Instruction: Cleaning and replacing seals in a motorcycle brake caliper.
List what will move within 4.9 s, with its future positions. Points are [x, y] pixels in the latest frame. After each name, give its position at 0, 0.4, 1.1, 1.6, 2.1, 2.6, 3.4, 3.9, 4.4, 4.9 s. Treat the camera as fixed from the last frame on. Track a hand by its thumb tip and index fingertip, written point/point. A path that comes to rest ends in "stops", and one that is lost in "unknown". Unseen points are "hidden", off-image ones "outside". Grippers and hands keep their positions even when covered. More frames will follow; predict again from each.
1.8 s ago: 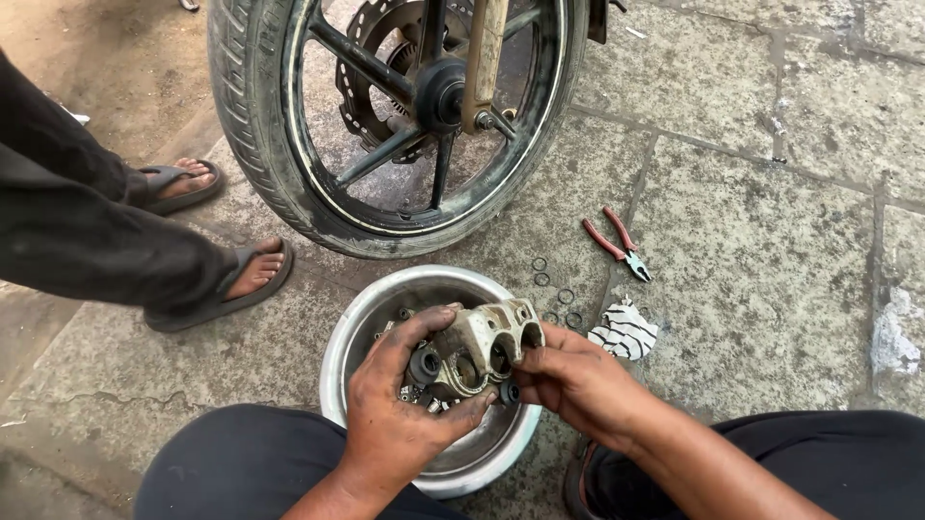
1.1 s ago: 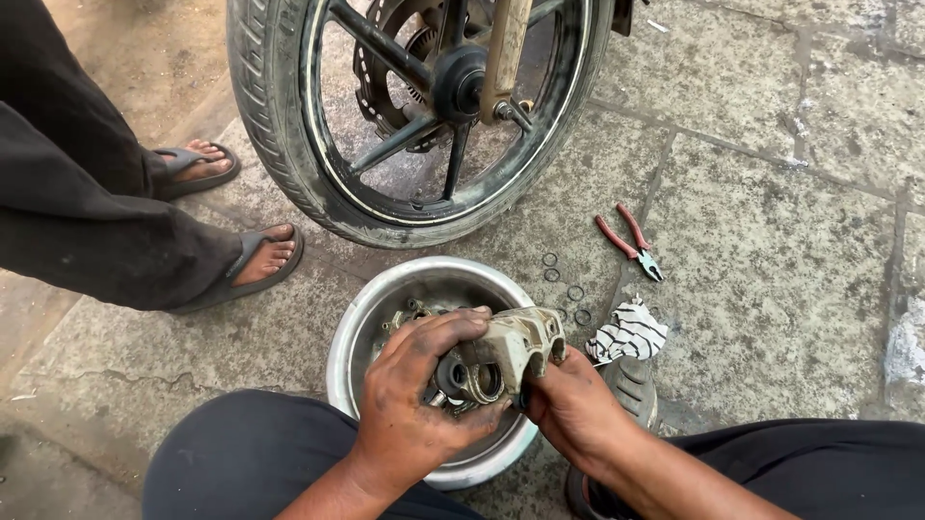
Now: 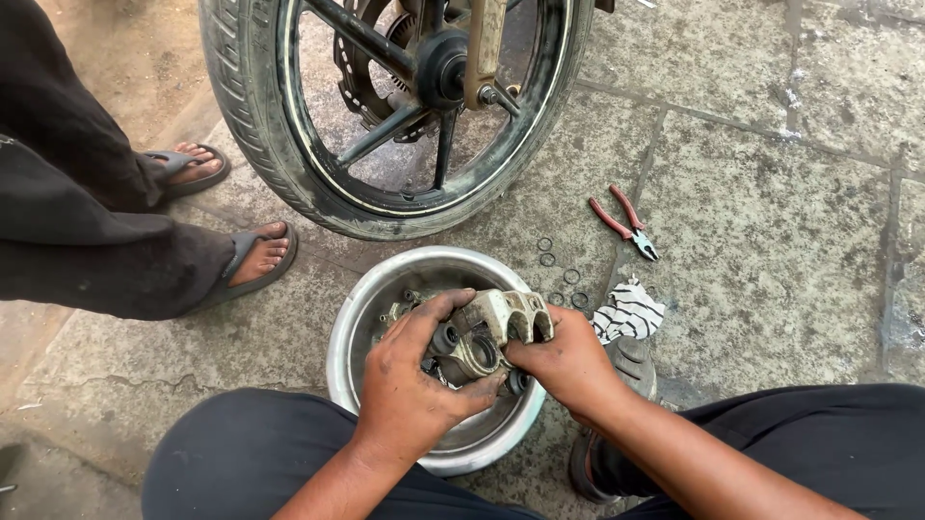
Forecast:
silver brake caliper: [488, 338] [496, 340] [454, 326] [421, 350] [380, 320] [404, 355] [374, 348] [411, 362] [428, 353] [407, 344]
left hand: [495, 380]/[466, 293] [498, 387]/[468, 296] [472, 371]/[432, 290] [403, 388]/[310, 240] [300, 284]/[400, 268] [331, 325]/[371, 281] [335, 342]/[321, 270] [425, 383]/[377, 286] [448, 358]/[407, 285] [412, 334]/[375, 280]
right hand: [507, 351]/[496, 329] [513, 356]/[501, 329] [504, 340]/[497, 297] [486, 381]/[477, 315] [488, 376]/[480, 320] [456, 460]/[421, 396] [464, 465]/[434, 388] [486, 444]/[452, 403] [474, 449]/[456, 406] [471, 417]/[454, 377]

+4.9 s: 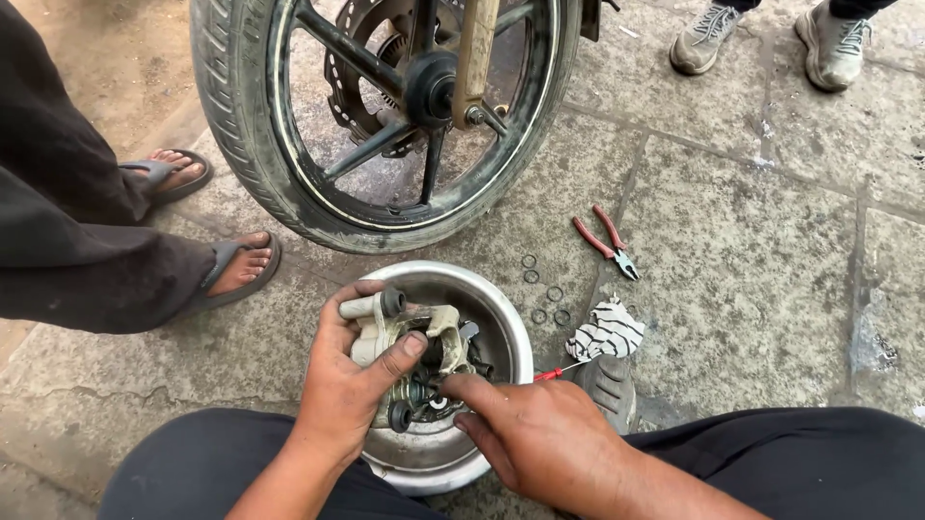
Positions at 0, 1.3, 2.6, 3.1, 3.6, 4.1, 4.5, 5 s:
silver brake caliper: [409, 351] [390, 342] [389, 299] [389, 299] [399, 303] [405, 312] [396, 317] [408, 321]
black rubber seal ring: hidden [478, 365] [411, 318] [412, 320] [418, 330] [425, 338] [430, 347] [432, 349]
left hand: [417, 341]/[382, 286] [348, 306]/[369, 299] [359, 288]/[338, 251] [358, 285]/[343, 253] [360, 285]/[358, 262] [358, 291]/[380, 277] [351, 299]/[369, 284] [369, 303]/[359, 280]
right hand: [466, 428]/[451, 388] [515, 380]/[504, 356] [433, 338]/[443, 325] [433, 342]/[448, 328] [431, 352]/[444, 337] [446, 364]/[443, 345] [456, 369]/[456, 354] [457, 368]/[462, 353]

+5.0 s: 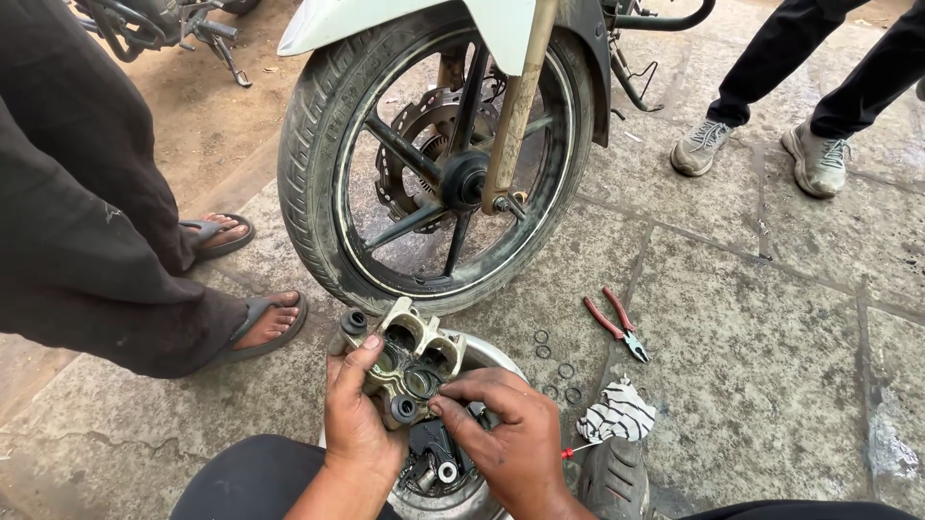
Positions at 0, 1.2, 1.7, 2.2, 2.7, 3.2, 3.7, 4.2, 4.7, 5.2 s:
right hand: [440, 402]/[446, 390] [448, 410]/[448, 394] [444, 416]/[436, 400] [423, 426]/[431, 402] [426, 423]/[437, 406] [431, 405]/[452, 388] [425, 404]/[452, 388] [422, 405]/[437, 388] [435, 401]/[451, 390] [430, 401]/[442, 385]

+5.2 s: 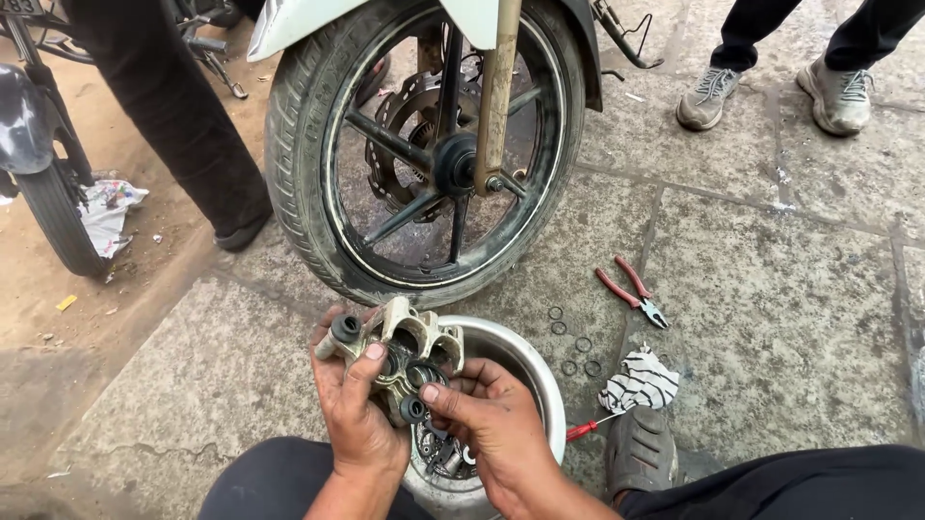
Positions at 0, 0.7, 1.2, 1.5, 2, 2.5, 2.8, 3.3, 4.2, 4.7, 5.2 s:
silver brake caliper: [402, 355] [395, 357] [389, 353] [385, 351] [389, 353] [403, 349] [389, 333] [373, 343] [390, 349] stops
black rubber seal ring: [425, 377] [412, 377] [409, 372] [407, 371] [412, 370] hidden hidden hidden hidden hidden hidden
left hand: [373, 351]/[339, 309] [365, 354]/[342, 315] [362, 349]/[338, 315] [357, 349]/[335, 314] [368, 350]/[327, 312] [393, 352]/[346, 309] [376, 335]/[326, 305] [352, 349]/[312, 315] [363, 357]/[331, 320] [362, 359]/[332, 321] [354, 356]/[339, 321]
right hand: [431, 391]/[441, 373] [426, 397]/[429, 384] [422, 388]/[422, 374] [423, 391]/[425, 371] [431, 397]/[423, 379] [433, 390]/[415, 378] [419, 373]/[410, 362] [404, 393]/[394, 365] [406, 384]/[401, 372] [418, 386]/[411, 366] [441, 374]/[444, 345]

